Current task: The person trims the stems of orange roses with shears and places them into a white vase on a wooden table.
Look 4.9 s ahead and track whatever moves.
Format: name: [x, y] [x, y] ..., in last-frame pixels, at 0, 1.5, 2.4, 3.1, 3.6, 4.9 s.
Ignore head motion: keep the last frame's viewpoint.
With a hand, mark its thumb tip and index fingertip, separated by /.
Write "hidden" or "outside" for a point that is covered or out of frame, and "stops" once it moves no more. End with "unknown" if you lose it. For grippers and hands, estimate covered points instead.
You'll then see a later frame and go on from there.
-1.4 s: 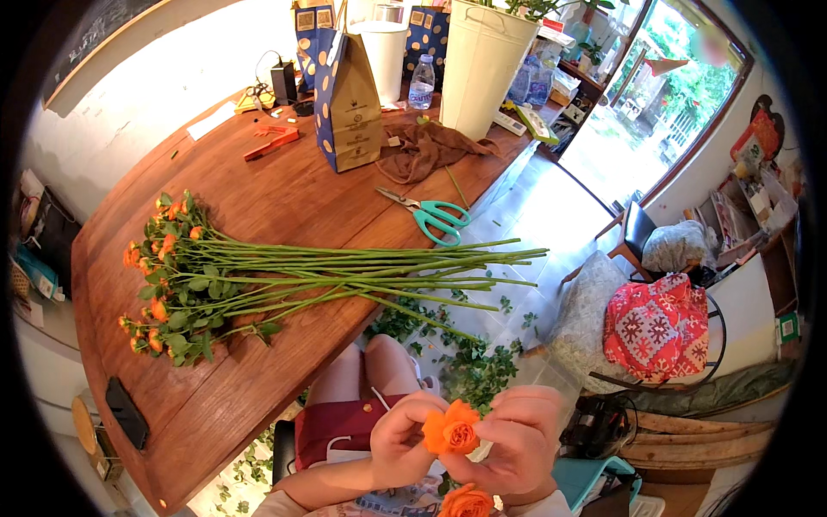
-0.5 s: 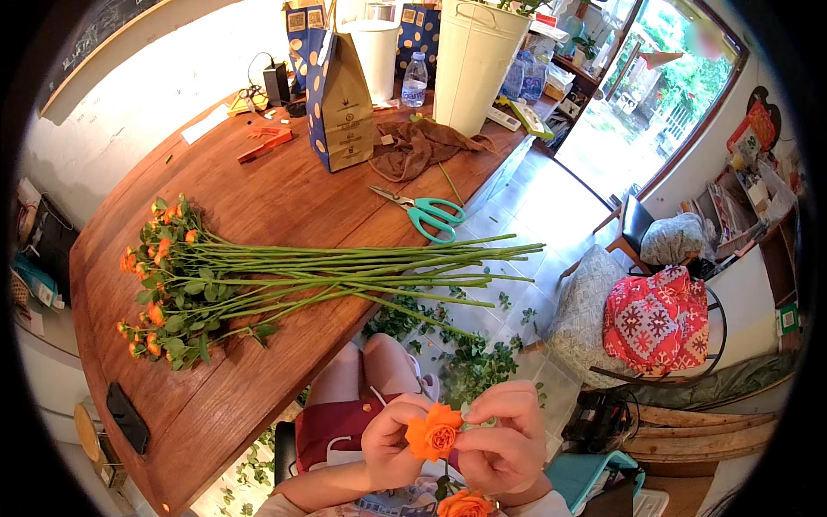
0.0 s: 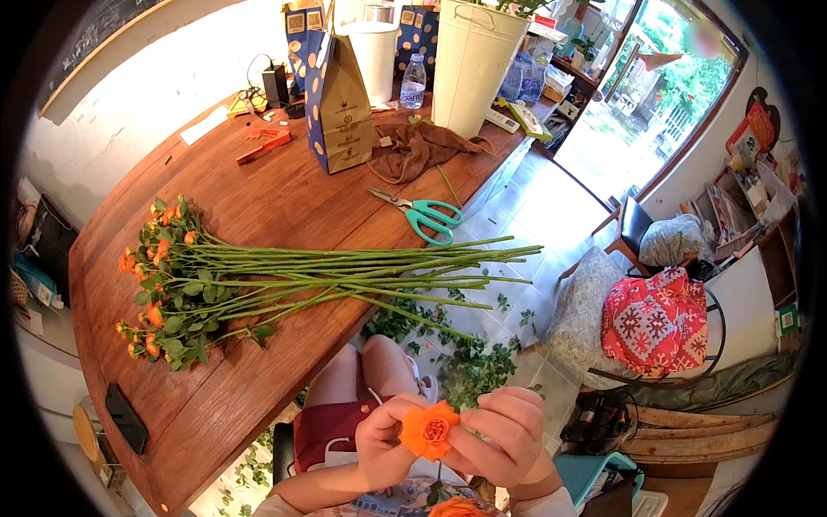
orange rose stem with two blooms: [432, 436] [441, 446] [446, 445] [451, 439] [438, 437] [483, 361]
left hand: [437, 440]/[426, 423] [439, 447]/[436, 435] [443, 445]/[440, 432] [443, 443]/[441, 430] [438, 400]/[434, 384] [472, 378]/[465, 368]
right hand: [457, 438]/[453, 431] [456, 457]/[460, 450] [434, 488]/[467, 457] [465, 455]/[457, 457] [443, 458]/[441, 440] [471, 383]/[505, 376]

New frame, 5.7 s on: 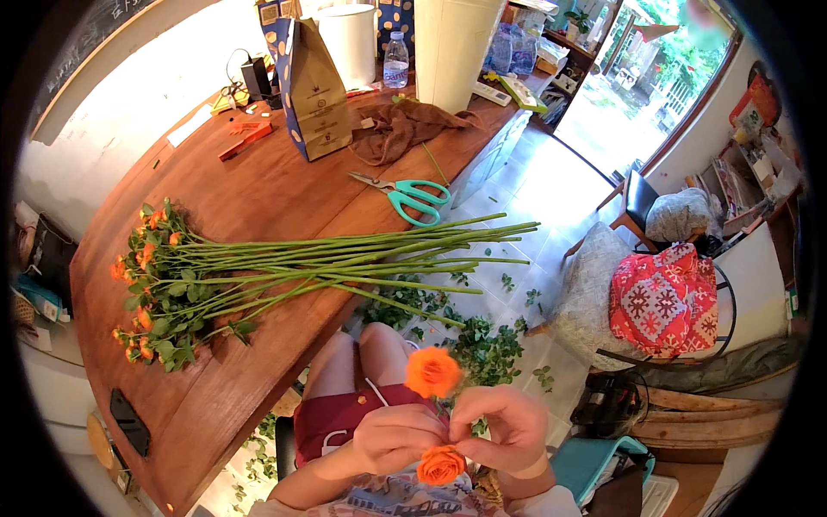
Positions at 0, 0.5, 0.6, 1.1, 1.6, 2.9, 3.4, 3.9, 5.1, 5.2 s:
orange rose stem with two blooms: [441, 461] [391, 419] [386, 411] [417, 461] [444, 455] [445, 408] [431, 427] [409, 439] [425, 426] [420, 419]
left hand: [436, 450]/[439, 441] [411, 424]/[410, 416] [402, 414]/[405, 408] [417, 451]/[419, 442] [431, 454]/[435, 440] [437, 417]/[427, 403] [431, 430]/[427, 416] [424, 438]/[420, 427] [420, 442]/[427, 411] [423, 438]/[426, 411]
right hand: [459, 442]/[460, 418] [479, 398]/[487, 388] [464, 411]/[471, 401] [462, 458]/[460, 446] [471, 485]/[490, 462] [445, 429]/[443, 438] [443, 461]/[448, 458] [438, 474]/[436, 468] [446, 430]/[443, 417] [440, 426]/[440, 413]

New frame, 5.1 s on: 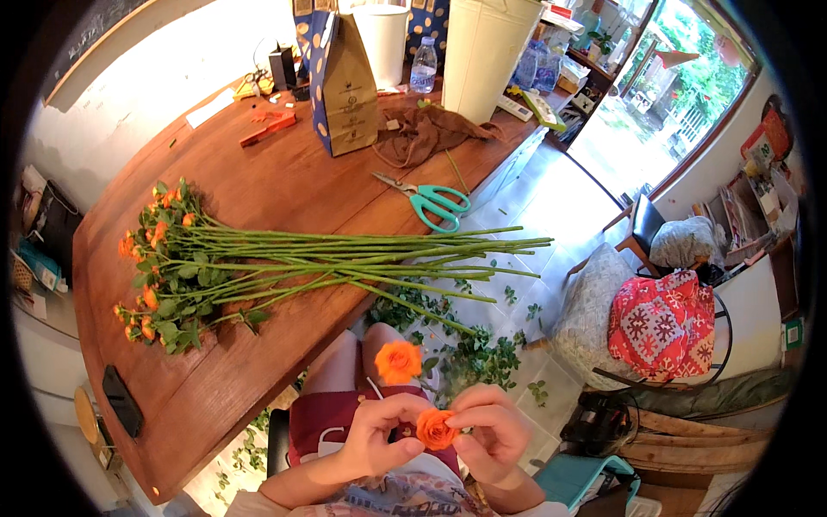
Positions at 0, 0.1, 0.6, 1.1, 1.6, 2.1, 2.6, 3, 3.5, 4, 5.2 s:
orange rose stem with two blooms: [434, 427] [429, 420] [428, 421] [424, 418] [424, 425] [420, 424] [428, 420] [419, 409] [414, 407] [411, 406] [411, 414]
left hand: [427, 442]/[436, 412] [430, 438]/[434, 412] [422, 425]/[431, 412] [416, 406]/[422, 410] [414, 412]/[421, 415] [417, 432]/[422, 415] [417, 433]/[424, 409] [420, 432]/[412, 390] [421, 428]/[400, 394] [415, 429]/[402, 393] [405, 431]/[409, 406]
right hand: [454, 431]/[453, 418] [448, 427]/[449, 415] [449, 418]/[452, 407] [440, 416]/[443, 412] [439, 421]/[439, 416] [441, 419]/[429, 411] [441, 419]/[437, 406] [426, 424]/[429, 397] [438, 408]/[434, 389] [439, 404]/[439, 386] [430, 419]/[425, 401]

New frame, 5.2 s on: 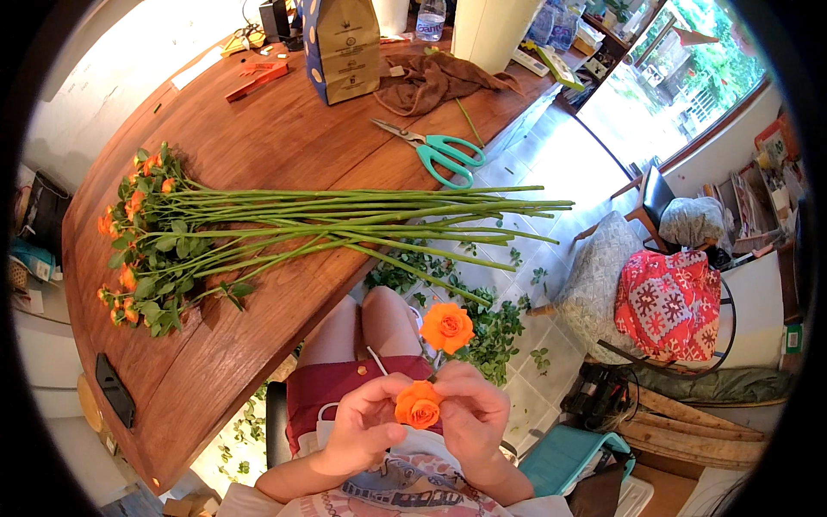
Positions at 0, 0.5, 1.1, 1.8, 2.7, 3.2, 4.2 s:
left hand: [412, 422]/[417, 393] [402, 400]/[414, 396] [405, 405]/[416, 395] [413, 415]/[412, 390] [421, 418]/[414, 380] [428, 424]/[406, 376] [430, 422]/[414, 378]

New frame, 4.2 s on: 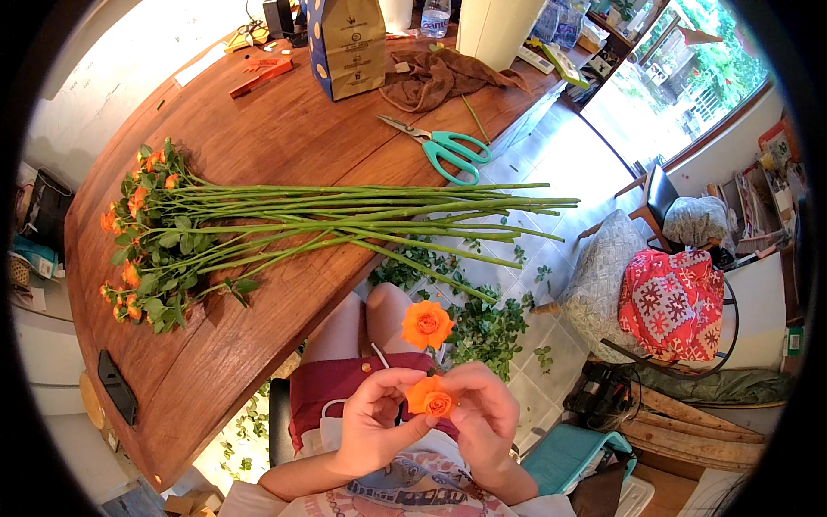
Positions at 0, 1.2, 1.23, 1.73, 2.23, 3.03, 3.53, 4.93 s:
orange rose stem with two blooms: [430, 396] [426, 388] [426, 387] [428, 394] [429, 397] [435, 406] [435, 415] [436, 420]
left hand: [435, 420]/[420, 375] [432, 420]/[416, 365] [431, 420]/[417, 365] [423, 417]/[421, 385] [425, 420]/[422, 388] [433, 429]/[433, 397] [433, 437]/[438, 409] [417, 409]/[432, 404]
right hand: [452, 409]/[446, 383] [442, 407]/[454, 370] [442, 407]/[454, 370] [429, 413]/[459, 384] [440, 411]/[463, 388] [445, 406]/[465, 392] [444, 409]/[458, 392] [466, 404]/[475, 392]

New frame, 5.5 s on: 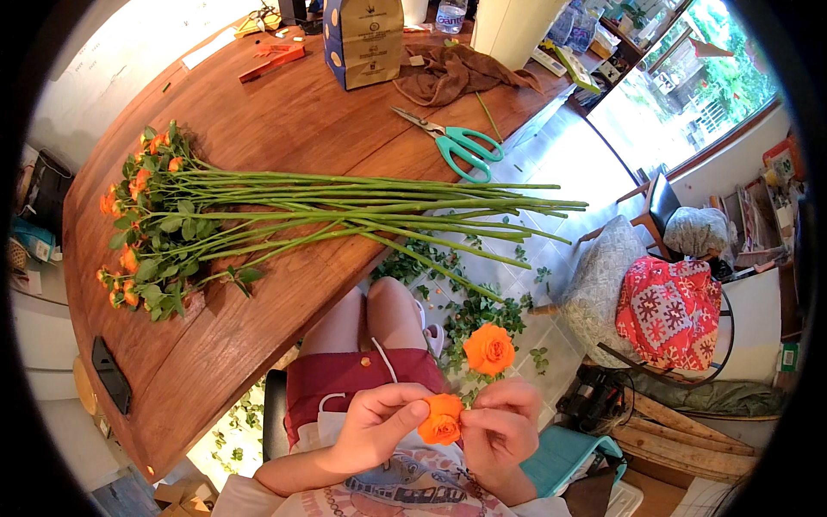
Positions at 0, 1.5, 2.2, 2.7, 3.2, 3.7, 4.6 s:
left hand: [419, 409]/[436, 398] [441, 445]/[447, 403] [432, 437]/[445, 406] [437, 435]/[448, 409] [440, 436]/[446, 410] [432, 429]/[435, 405] [432, 412]/[431, 407]

